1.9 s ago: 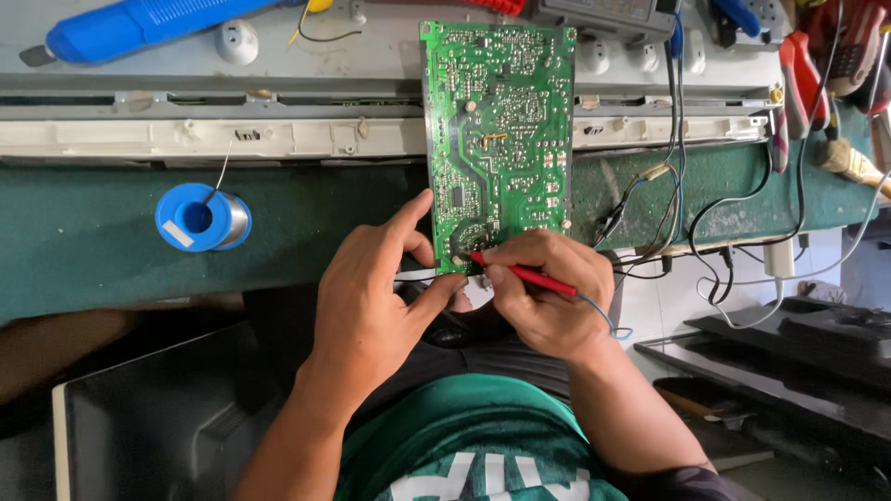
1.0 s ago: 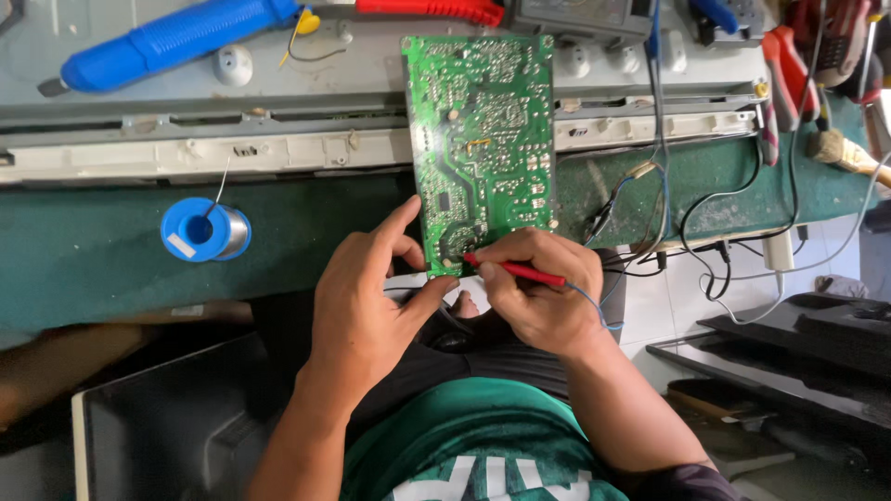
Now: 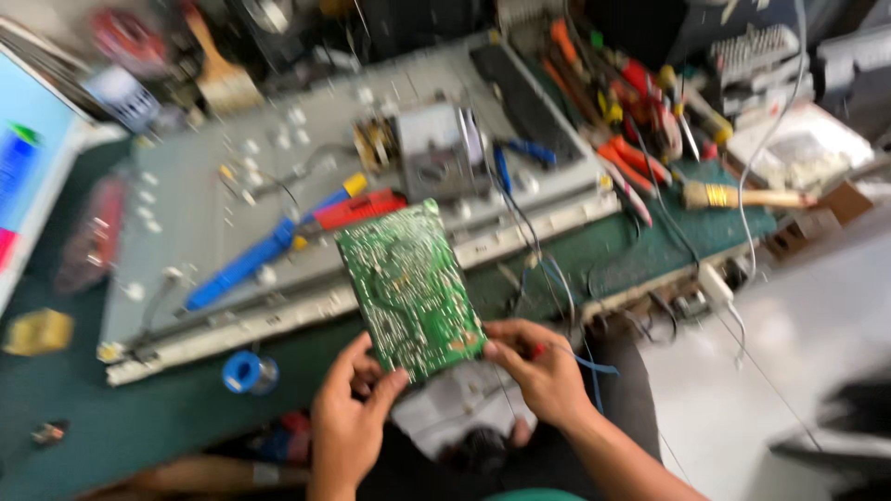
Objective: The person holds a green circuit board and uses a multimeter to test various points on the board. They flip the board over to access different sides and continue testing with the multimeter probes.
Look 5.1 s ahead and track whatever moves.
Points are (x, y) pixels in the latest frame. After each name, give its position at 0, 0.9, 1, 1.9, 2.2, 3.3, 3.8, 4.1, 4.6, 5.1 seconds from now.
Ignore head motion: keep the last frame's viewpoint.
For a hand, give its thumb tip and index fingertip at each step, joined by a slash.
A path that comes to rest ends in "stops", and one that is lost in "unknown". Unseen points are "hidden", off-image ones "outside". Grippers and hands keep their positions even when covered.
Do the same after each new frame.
green circuit board: (411, 291) (429, 281) (430, 285) (380, 278) (366, 211) (383, 192) stops
red multimeter probe: (540, 349) hidden hidden (575, 268) (543, 187) (508, 123) (508, 126) stops
left hand: (402, 384)/(373, 346) (382, 335)/(366, 329) (386, 339)/(369, 328) (372, 363)/(290, 303) (382, 297)/(296, 250) (289, 257)/(319, 211) (300, 265)/(328, 226) (298, 262)/(321, 223) (302, 260)/(318, 218) (304, 258)/(317, 213)
right hand: (487, 357)/(484, 343) (507, 329)/(509, 320) (499, 337)/(502, 326) (515, 260)/(498, 241) (497, 176)/(486, 150) (483, 126)/(482, 125) (483, 127)/(478, 128) stops

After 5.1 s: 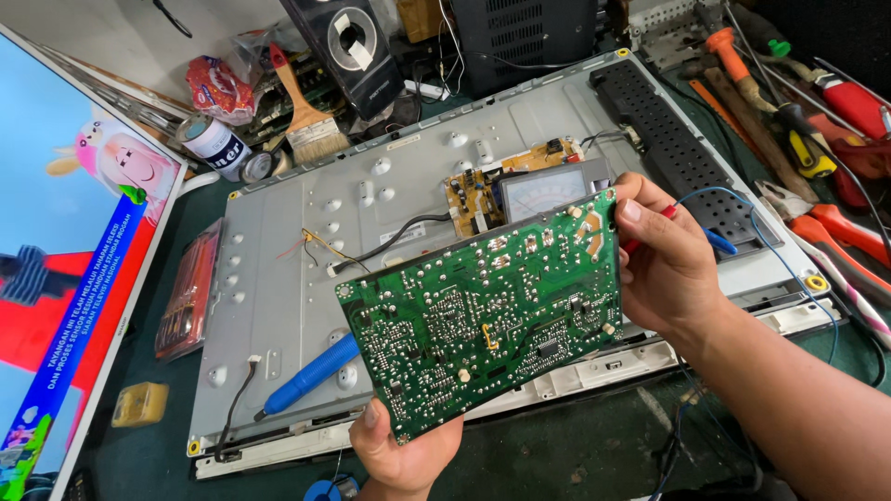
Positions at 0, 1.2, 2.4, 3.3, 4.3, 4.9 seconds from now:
red multimeter probe: (664, 214) (663, 217) (659, 219) (655, 219) (647, 214) (619, 247)
right hand: (626, 217)/(621, 219) (626, 220)/(624, 222) (624, 220)/(621, 226) (623, 220)/(624, 231) (619, 217)/(618, 235) (610, 222)/(627, 246)

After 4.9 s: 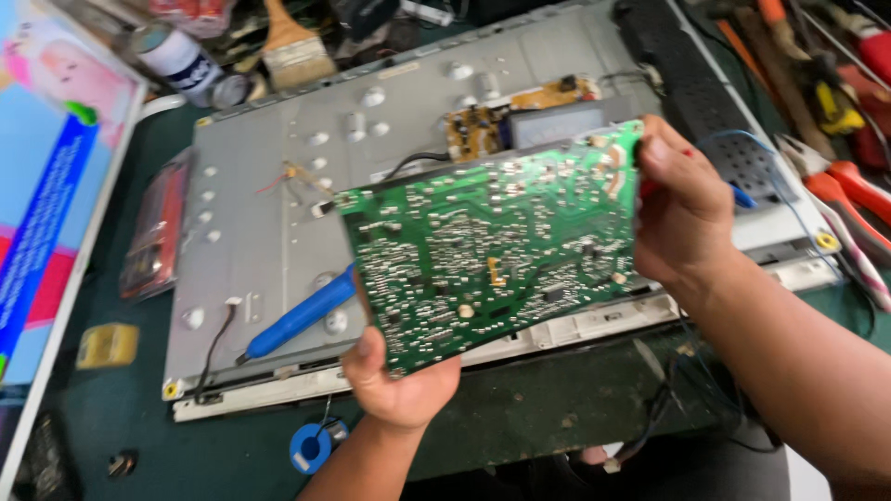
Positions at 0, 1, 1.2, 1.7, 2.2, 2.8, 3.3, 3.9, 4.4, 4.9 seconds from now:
green circuit board: (494, 248) (471, 249) (471, 251) (470, 254) stops
red multimeter probe: (649, 186) (677, 160) stops
left hand: (370, 336)/(377, 257) (348, 336)/(371, 253) (348, 337)/(372, 253) (347, 347)/(370, 257) (350, 353)/(374, 262) (356, 354)/(371, 265) stops
right hand: (646, 157)/(656, 187) (640, 163)/(634, 167) (639, 164)/(633, 170) (638, 165)/(630, 171) (635, 168)/(628, 168) (634, 166)/(630, 173) stops

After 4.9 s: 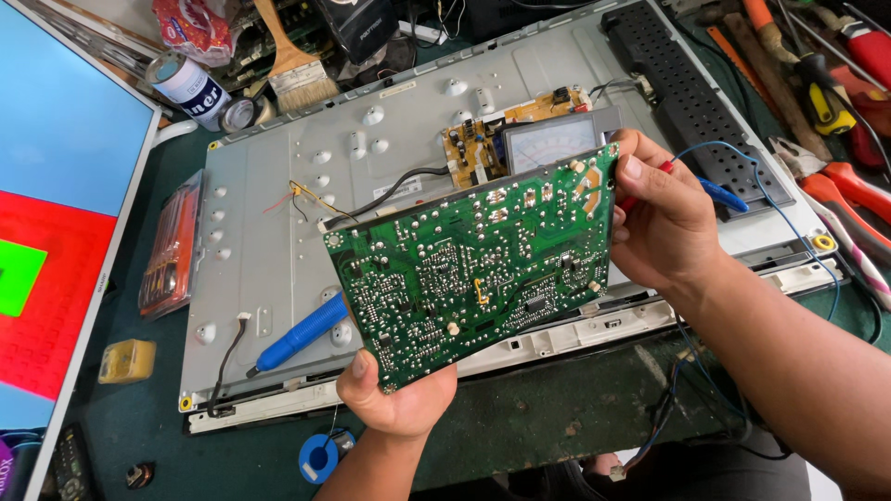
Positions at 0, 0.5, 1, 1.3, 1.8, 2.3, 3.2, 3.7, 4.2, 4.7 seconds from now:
green circuit board: (473, 266) (471, 265) (468, 263) (466, 262) (460, 261) (460, 261) (486, 281) outside outside (521, 500)
red multimeter probe: (664, 167) (662, 170) (657, 169) (656, 169) (658, 170) (657, 170) (742, 203) outside outside outside
left hand: (365, 358)/(378, 277) (362, 357)/(381, 273) (358, 356)/(381, 270) (355, 354)/(378, 269) (349, 348)/(376, 260) (349, 352)/(368, 257) (371, 352)/(377, 292) outside outside/(376, 471) outside/(391, 431)
right hand: (624, 174)/(623, 182) (622, 174)/(623, 180) (620, 173)/(616, 183) (620, 173)/(615, 182) (618, 175)/(618, 184) (617, 180)/(615, 183) (646, 215)/(655, 210) outside/(732, 486) outside outside

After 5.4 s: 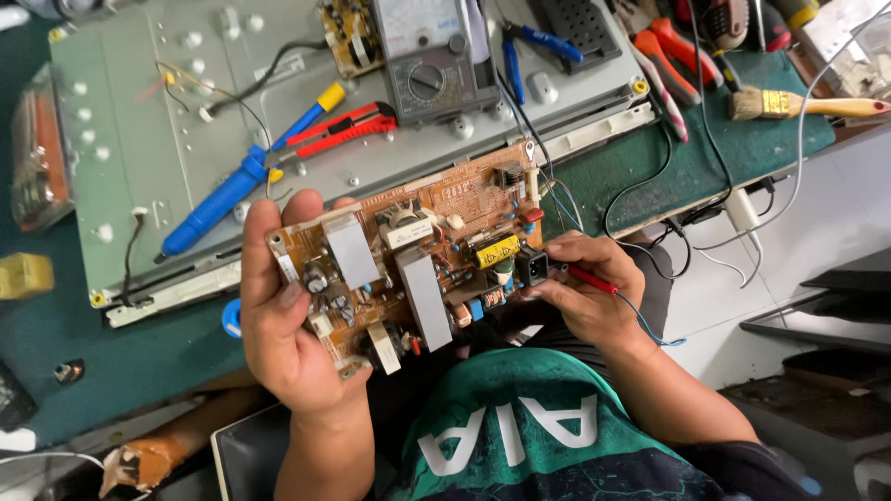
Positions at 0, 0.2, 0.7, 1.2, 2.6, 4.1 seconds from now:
green circuit board: (411, 255) (406, 253) (413, 265) (411, 254) (424, 240) (406, 311)
red multimeter probe: (592, 280) (594, 274) (634, 299) (621, 291) (586, 223) (608, 296)
left hand: (300, 301)/(268, 216) (281, 309)/(240, 215) (247, 338)/(196, 249) (244, 305)/(213, 177) (280, 347)/(250, 308) (270, 379)/(273, 386)
right hand: (538, 299)/(563, 261) (539, 292)/(562, 255) (559, 309)/(588, 275) (545, 318)/(573, 264) (607, 178)/(580, 229) (542, 324)/(552, 300)

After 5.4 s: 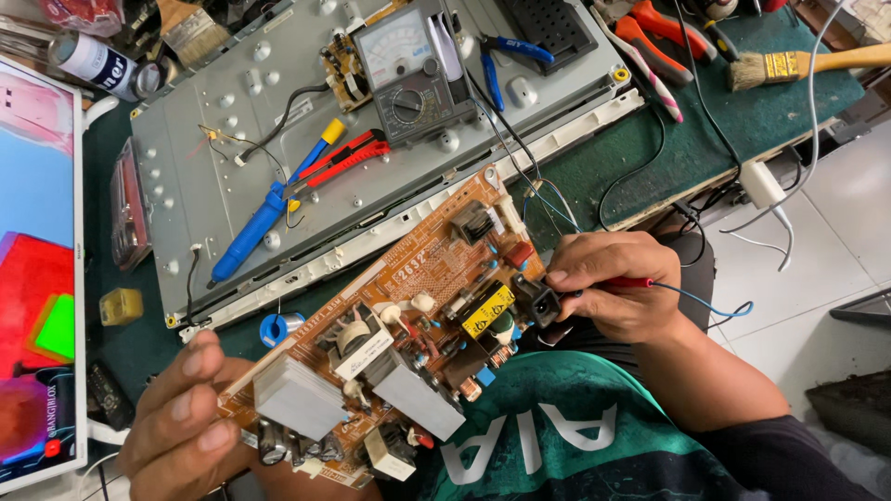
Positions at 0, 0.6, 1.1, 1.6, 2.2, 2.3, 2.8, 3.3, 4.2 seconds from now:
green circuit board: (390, 341) (388, 355) (396, 261) (392, 252) (411, 247) (410, 249) (404, 252) (401, 249) (420, 244)
red multimeter probe: (624, 283) (609, 263) (595, 214) (558, 180) (515, 193) (516, 199) (568, 276) (541, 271) (548, 248)
left hand: (236, 443)/(207, 411) (260, 385)/(227, 379) (290, 323)/(270, 312) (326, 350)/(307, 334) (378, 327)/(364, 318) (381, 328)/(366, 319) (371, 334)/(362, 317) stops
right hand: (564, 322)/(563, 291) (557, 294)/(546, 268) (553, 214)/(529, 230) (515, 174)/(522, 215) (477, 191)/(475, 183) (480, 200)/(476, 190) (577, 243)/(550, 241) (537, 276)/(541, 264) (520, 262)/(541, 254)

